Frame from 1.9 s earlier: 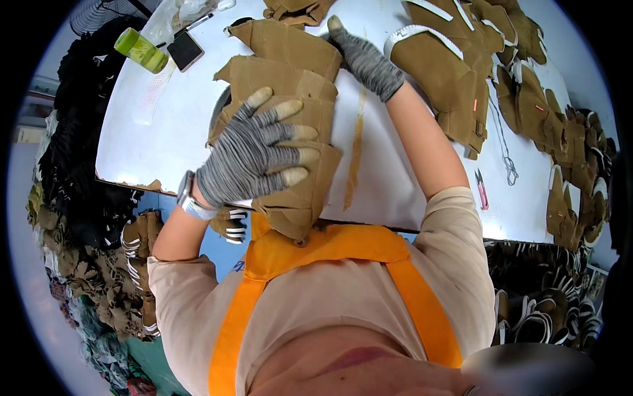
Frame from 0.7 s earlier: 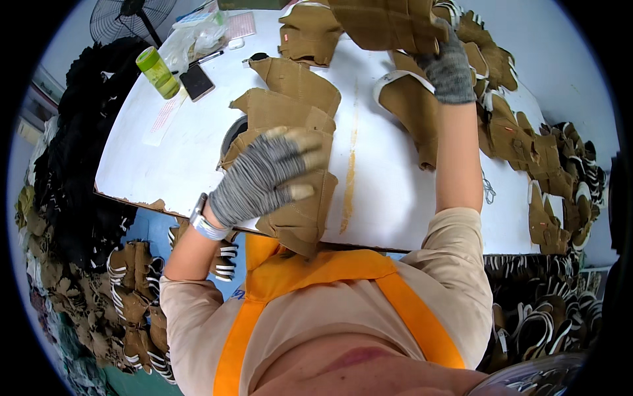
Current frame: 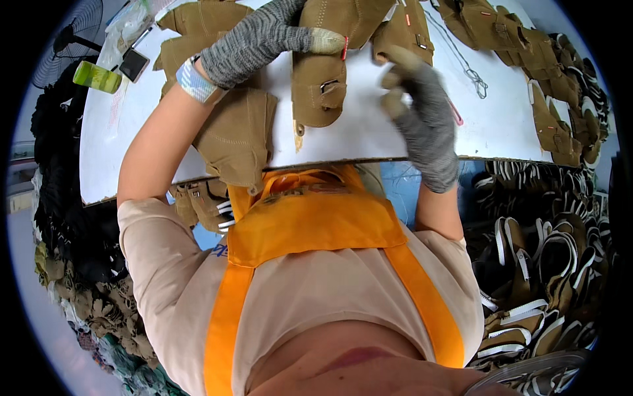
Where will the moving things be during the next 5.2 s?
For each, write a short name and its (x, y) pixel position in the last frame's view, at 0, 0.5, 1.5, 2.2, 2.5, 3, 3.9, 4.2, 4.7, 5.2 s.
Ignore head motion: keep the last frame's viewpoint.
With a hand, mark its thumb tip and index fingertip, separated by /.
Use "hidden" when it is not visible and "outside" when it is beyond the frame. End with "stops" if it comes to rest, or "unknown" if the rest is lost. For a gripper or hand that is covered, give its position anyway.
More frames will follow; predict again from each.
brown suede boot upper with buckle: (331, 40) (331, 60) (343, 85) (348, 106) (348, 101) (342, 97) (339, 85) (346, 88) (327, 85) (327, 104)
left hand: (345, 39)/outside (304, 122)/(289, 85) (320, 129)/(309, 112) (334, 148)/(325, 140) (336, 148)/(327, 138) (335, 148)/(322, 140) (323, 127)/(321, 125) (323, 128)/(323, 129) (285, 132)/(300, 128) (315, 158)/(332, 148)
right hand: (378, 100)/(384, 66) (329, 98)/(327, 83) (336, 119)/(337, 106) (342, 140)/(345, 132) (346, 136)/(347, 125) (343, 134)/(344, 122) (328, 145)/(331, 116) (334, 146)/(339, 119) (346, 114)/(357, 78) (373, 144)/(340, 97)

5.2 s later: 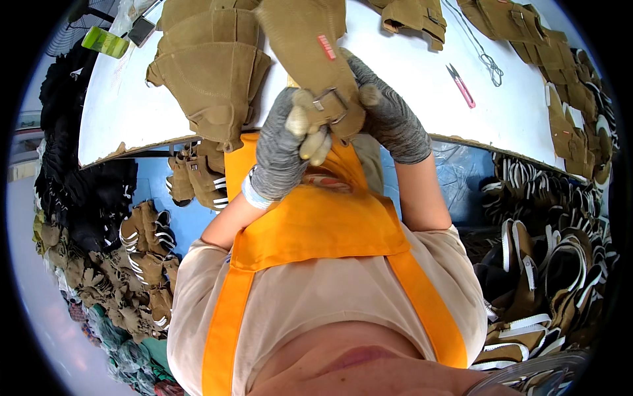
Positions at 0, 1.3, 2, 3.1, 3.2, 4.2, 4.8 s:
brown suede boot upper with buckle: (312, 49) (380, 18) (368, 58) (395, 53) (417, 50) (377, 36) (381, 41)
left hand: (295, 108)/(318, 101) (306, 6)/outside (378, 106)/(376, 71) (301, 47)/(320, 40) (299, 60)/(320, 48) (339, 75)/(376, 81) (332, 79)/(380, 81)
right hand: (365, 97)/(336, 58) (484, 96)/(459, 61) (401, 102)/(416, 71) (399, 110)/(423, 87) (392, 112)/(411, 88) (358, 121)/(380, 77) (369, 112)/(382, 94)

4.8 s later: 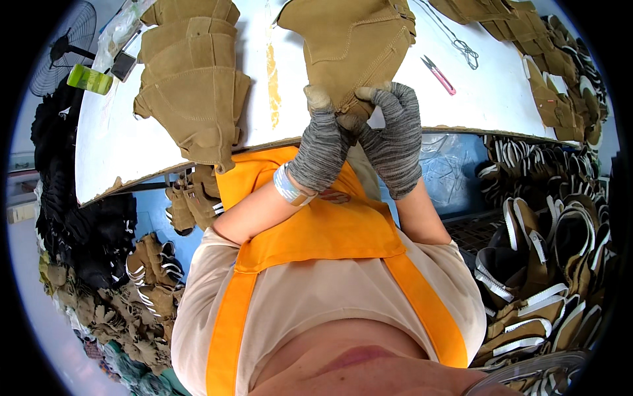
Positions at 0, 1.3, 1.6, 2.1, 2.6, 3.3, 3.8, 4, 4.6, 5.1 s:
nested stack of brown boot uppers: (192, 73) (192, 73) (192, 73) (192, 73) (192, 73) (192, 73) (192, 73) (146, 56) stops
brown suede boot upper with buckle: (351, 45) (349, 56) (339, 55) (327, 62) (324, 24) outside outside outside outside outside
left hand: (309, 89)/(356, 84) (327, 87)/(361, 102) (349, 181)/(364, 148) outside outside outside outside (174, 13)/(172, 7) (184, 9)/(172, 6) outside
right hand: (350, 116)/(361, 96) (394, 39)/(400, 36) (384, 35)/(387, 26) (349, 56)/(347, 48) (349, 95)/(369, 60) outside outside outside outside outside/(219, 6)

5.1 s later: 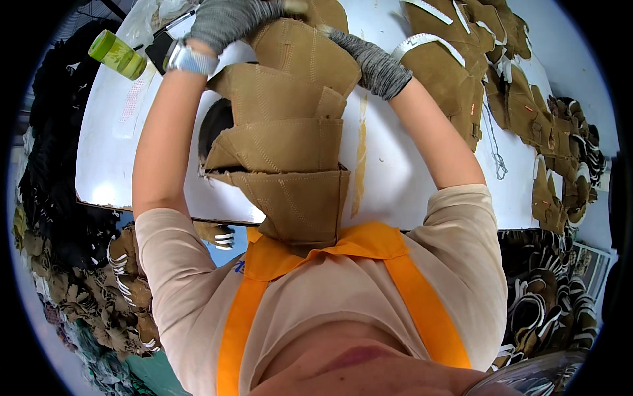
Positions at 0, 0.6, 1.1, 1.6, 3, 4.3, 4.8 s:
nested stack of brown boot uppers: (283, 134) (281, 128) (278, 128) (286, 154) (243, 125) (242, 117) (256, 140)
brown suede boot upper with buckle: (316, 14) (300, 12) (307, 27) (305, 80) (247, 28) (261, 15) (288, 38)
brown suede boot upper with buckle: hidden hidden outside outside outside outside (424, 5)
left hand: (302, 3)/outside (296, 5)/outside (285, 14)/(274, 8) (290, 46)/(283, 51) (262, 198)/(269, 168) (253, 180)/(262, 169) (269, 93)/(270, 23)
right hand: (325, 31)/(317, 40) (327, 13)/(325, 0) (341, 33)/(335, 31) (345, 58)/(335, 59) (274, 36)/(280, 14) outside (501, 17)/(498, 2)

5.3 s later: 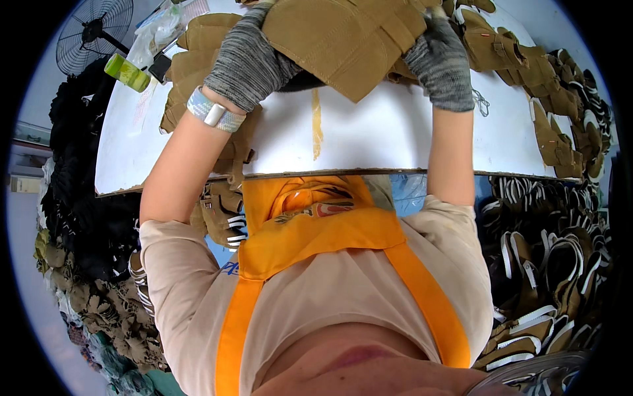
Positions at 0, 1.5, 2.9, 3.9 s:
brown suede boot upper with buckle: (341, 42) (376, 67) (387, 53) (352, 45)
left hand: outside/(313, 2) (330, 78)/(352, 66) (343, 97)/(352, 82) (299, 68)/(351, 62)
right hand: (426, 16)/(397, 5) (382, 101)/(415, 82) (433, 33)/(435, 8) (345, 116)/(353, 92)

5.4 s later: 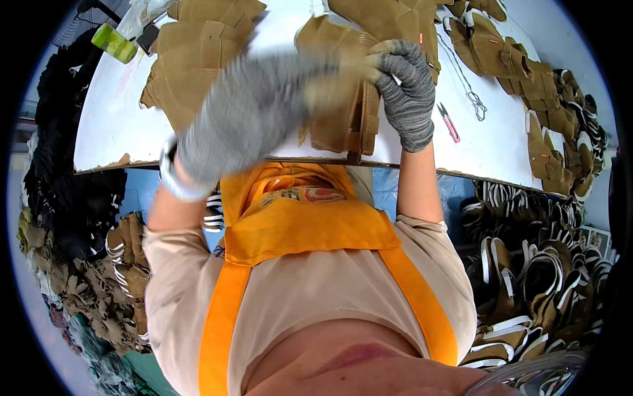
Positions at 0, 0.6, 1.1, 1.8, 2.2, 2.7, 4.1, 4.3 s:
nested stack of brown boot uppers: (190, 71) (190, 71) (190, 71) (190, 71) (190, 71) (190, 71) (188, 54) (192, 57)
brown suede boot upper with buckle: (220, 10) (220, 10) (220, 10) (220, 10) (220, 10) (220, 10) outside outside
brown suede boot upper with buckle: (336, 84) (336, 85) (327, 41) (321, 57) (296, 36) outside outside outside
left hand: (326, 109)/(345, 90) (384, 46)/(339, 29) outside (290, 48)/(302, 30) (245, 39)/(259, 22) unknown
right hand: (363, 72)/(367, 59) (355, 97)/(356, 86) (336, 118)/(348, 93) (339, 89)/(366, 9) (304, 80)/(326, 3) outside outside outside

